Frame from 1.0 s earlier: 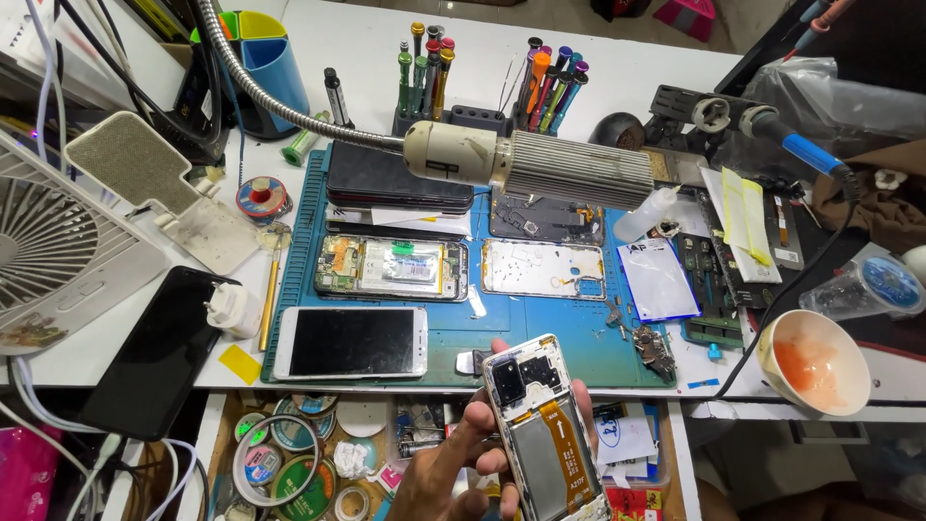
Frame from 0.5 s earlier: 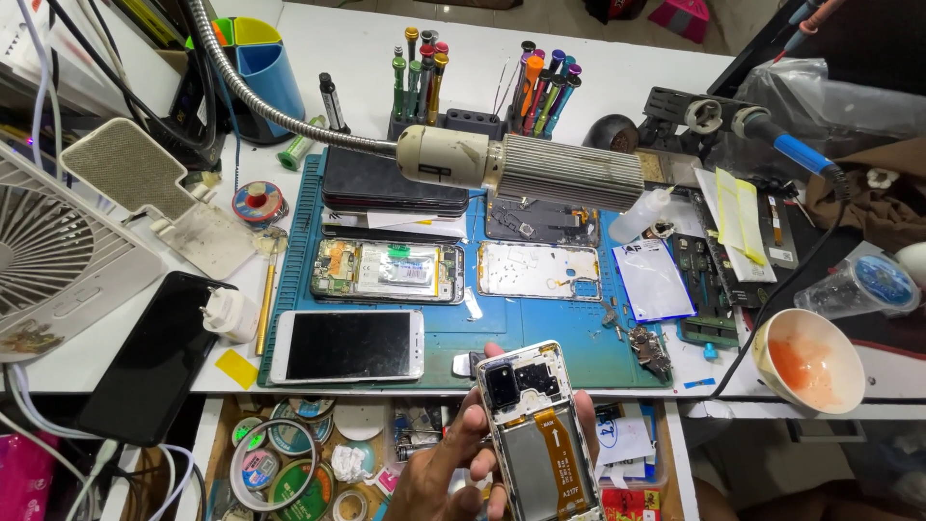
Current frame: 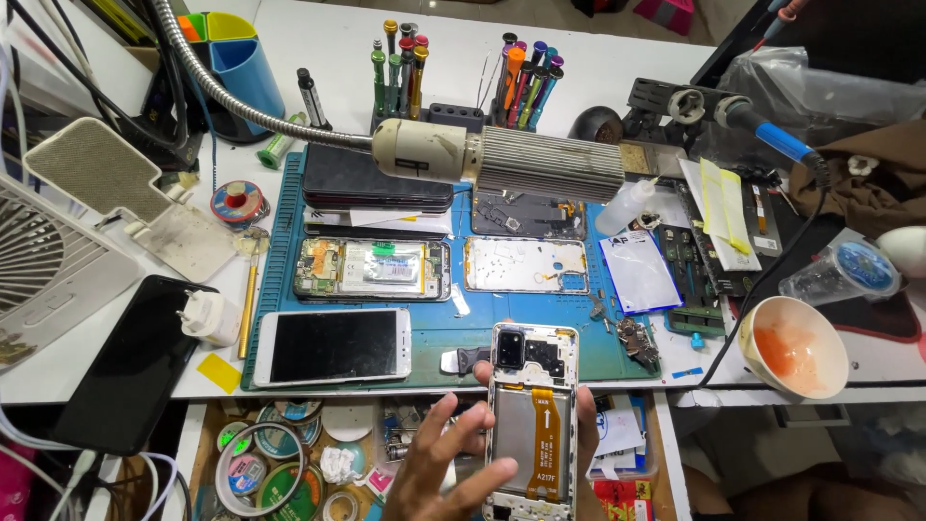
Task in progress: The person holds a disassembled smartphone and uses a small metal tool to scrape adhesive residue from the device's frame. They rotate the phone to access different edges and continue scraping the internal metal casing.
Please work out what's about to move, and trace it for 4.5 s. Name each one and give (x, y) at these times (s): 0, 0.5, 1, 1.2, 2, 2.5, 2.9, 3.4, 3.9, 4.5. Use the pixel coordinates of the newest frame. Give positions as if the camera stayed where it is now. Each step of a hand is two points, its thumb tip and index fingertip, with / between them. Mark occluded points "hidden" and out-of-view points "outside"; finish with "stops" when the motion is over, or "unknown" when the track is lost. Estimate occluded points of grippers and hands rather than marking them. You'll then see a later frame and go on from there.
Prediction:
disassembled white smartphone with orange flex cable: (531, 428) (523, 420) (520, 420) (518, 421) (521, 428) (516, 427) (515, 424) (514, 405) (509, 408) (553, 449)
left hand: outside/(513, 461) outside/(533, 503) (511, 510)/(527, 500) (514, 507)/(510, 478) outside/(499, 489) (478, 518)/(489, 485) (461, 498)/(475, 477) (474, 499)/(468, 448) (458, 497)/(457, 451) (417, 504)/(408, 439)
right hand: (591, 486)/(485, 454) (582, 408)/(483, 366) (567, 420)/(488, 362) (562, 424)/(486, 363) (576, 415)/(492, 351) (567, 423)/(493, 351) (554, 416)/(490, 351) (521, 401)/(550, 324) (515, 404)/(549, 323) (609, 447)/(491, 422)

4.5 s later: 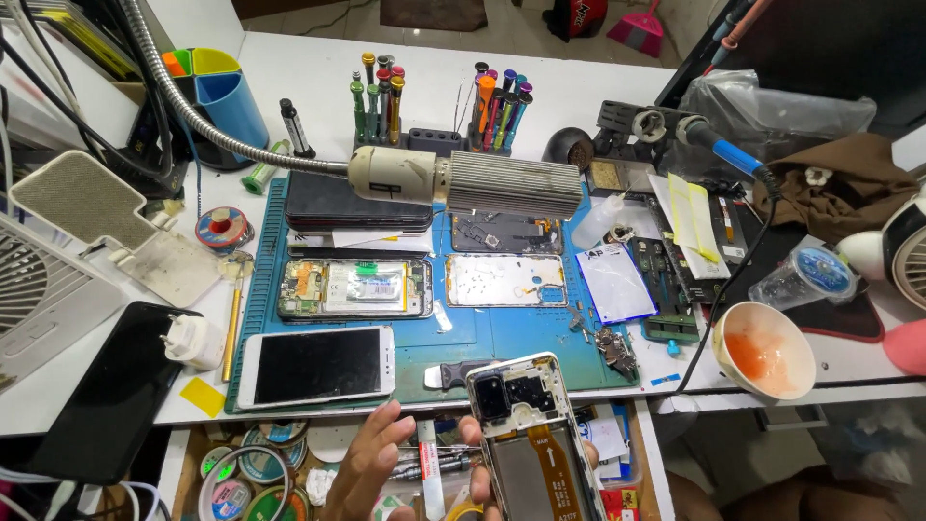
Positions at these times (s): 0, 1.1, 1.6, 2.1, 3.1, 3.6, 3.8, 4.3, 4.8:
disassembled white smartphone with orange flex cable: (537, 454) hidden hidden (477, 458) (459, 480) (458, 487) (463, 488) (433, 490) (421, 500)
left hand: (403, 512)/(393, 448) (403, 504)/(394, 445) (409, 506)/(397, 446) (410, 488)/(410, 426) (422, 485)/(404, 406) (413, 487)/(410, 422) (408, 490)/(404, 421) (401, 445)/(395, 427) (379, 436)/(381, 439)

